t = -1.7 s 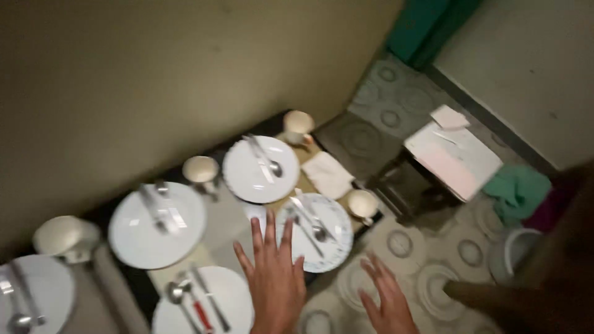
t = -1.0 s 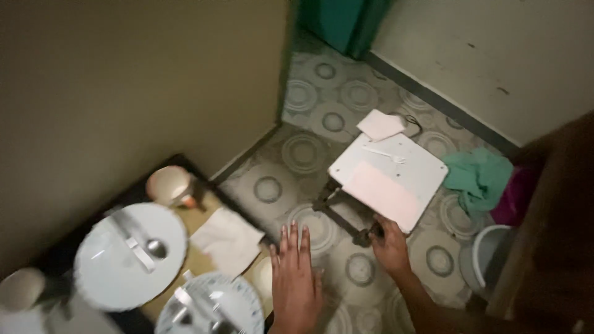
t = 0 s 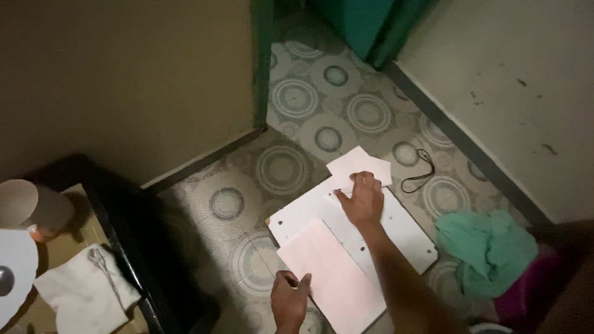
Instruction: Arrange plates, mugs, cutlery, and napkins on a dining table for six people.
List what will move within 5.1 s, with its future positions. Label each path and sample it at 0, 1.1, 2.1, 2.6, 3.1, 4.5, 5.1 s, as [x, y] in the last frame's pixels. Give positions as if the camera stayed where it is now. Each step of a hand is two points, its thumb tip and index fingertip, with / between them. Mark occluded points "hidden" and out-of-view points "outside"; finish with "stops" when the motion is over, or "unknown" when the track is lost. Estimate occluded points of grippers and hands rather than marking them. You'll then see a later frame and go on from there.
stack of pink paper napkins: [329, 276] [246, 295] outside outside outside outside outside
small folded pink napkin: [359, 168] [355, 250] outside outside outside outside outside
left hand: [309, 275]/[293, 281] [211, 296]/[199, 272] outside outside outside outside outside
right hand: [337, 192]/[352, 176] [353, 254]/[349, 234] outside outside outside outside outside

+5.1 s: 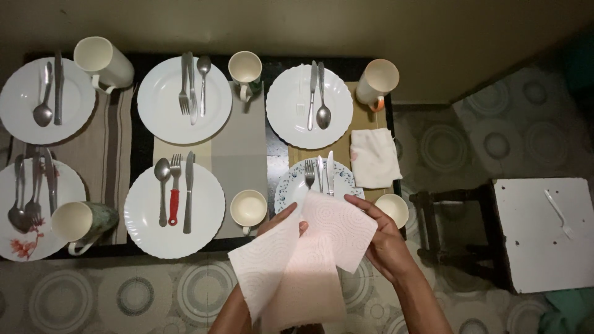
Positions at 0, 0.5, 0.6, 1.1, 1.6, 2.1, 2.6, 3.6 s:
stack of pink paper napkins: [290, 283] [311, 301] [311, 305] [310, 282] [309, 283] [307, 277] [275, 261] [134, 207]
small folded pink napkin: [338, 229] [334, 244] [333, 254] [326, 235] [328, 233] [327, 235] [323, 227] [323, 227]
left hand: [297, 226]/[297, 222] [306, 244]/[307, 243] [302, 255]/[304, 248] [294, 237]/[302, 237] [292, 236]/[288, 245] [282, 234]/[286, 242] [236, 236]/[227, 229] [69, 277]/[77, 279]
right hand: [353, 224]/[349, 195] [353, 242]/[349, 232] [349, 251]/[346, 248] [345, 229]/[353, 225] [345, 229]/[356, 211] [348, 232]/[354, 224] [288, 266]/[290, 239] [166, 246]/[185, 205]

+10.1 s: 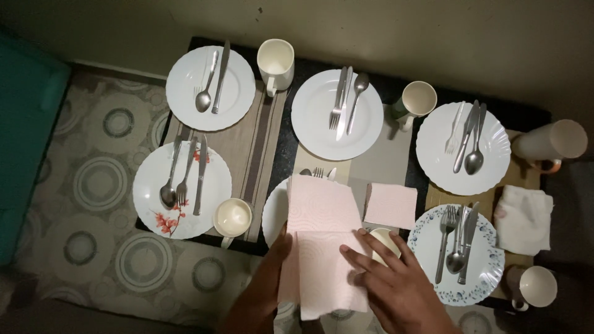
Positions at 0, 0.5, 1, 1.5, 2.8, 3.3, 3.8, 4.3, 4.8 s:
stack of pink paper napkins: [322, 213] [323, 218] [321, 221] [300, 225] hidden hidden [332, 204] [340, 207] [330, 206]
small folded pink napkin: [391, 206] [391, 206] [391, 206] [391, 206] [396, 194] [469, 247] [472, 294] [467, 287] [451, 277]
pink paper napkin: [332, 274] [330, 275] [339, 281] [399, 253] hidden hidden [340, 261] [348, 262] [342, 263]
left hand: outside/[294, 300] [303, 247]/[305, 234] [299, 242]/[309, 230] [293, 248]/[301, 234] unknown
right hand: [362, 288]/[353, 279] [342, 291]/[341, 259] [356, 275]/[358, 269] [418, 259]/[418, 252] [406, 199]/[421, 199] [492, 259]/[492, 254] [495, 308]/[486, 307] [491, 297]/[506, 301] [371, 247]/[381, 230]

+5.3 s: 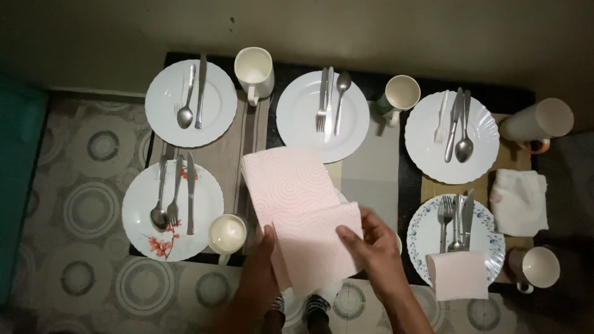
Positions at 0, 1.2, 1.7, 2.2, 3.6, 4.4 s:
stack of pink paper napkins: [289, 190] [270, 242] [262, 250] [209, 285] [137, 313] outside
pink paper napkin: [318, 247] hidden hidden hidden [219, 321] [219, 321]
pink paper napkin: hidden hidden hidden hidden [101, 292] [167, 273]
right hand: [345, 225]/[346, 216] [305, 240]/[306, 221] [303, 240]/[309, 231] [237, 262]/[244, 250] [116, 307]/[128, 300] [165, 249]/[173, 248]

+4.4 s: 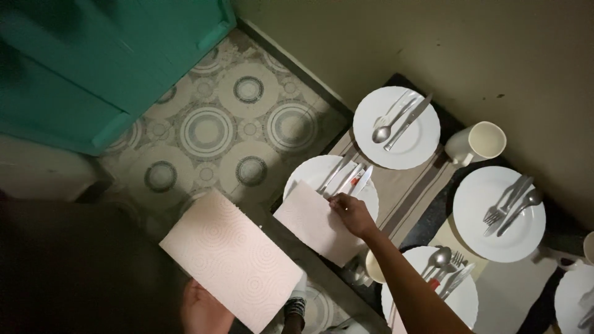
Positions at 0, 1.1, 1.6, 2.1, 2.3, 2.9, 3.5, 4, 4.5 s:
stack of pink paper napkins: [232, 260] [237, 255] [235, 256] [233, 256] [234, 253] [241, 254] [261, 190] [263, 183] [258, 187]
pink paper napkin: [318, 223] [331, 187] [344, 175] [297, 213] [296, 206] [318, 201] [316, 218] [290, 232] [286, 230]
right hand: [331, 204]/[332, 205] [358, 178]/[353, 175] [367, 166]/[368, 168] [318, 213]/[319, 213] [327, 205]/[328, 206] [327, 200]/[327, 195] [323, 211]/[331, 207] [325, 253]/[288, 218] [313, 230]/[327, 209]

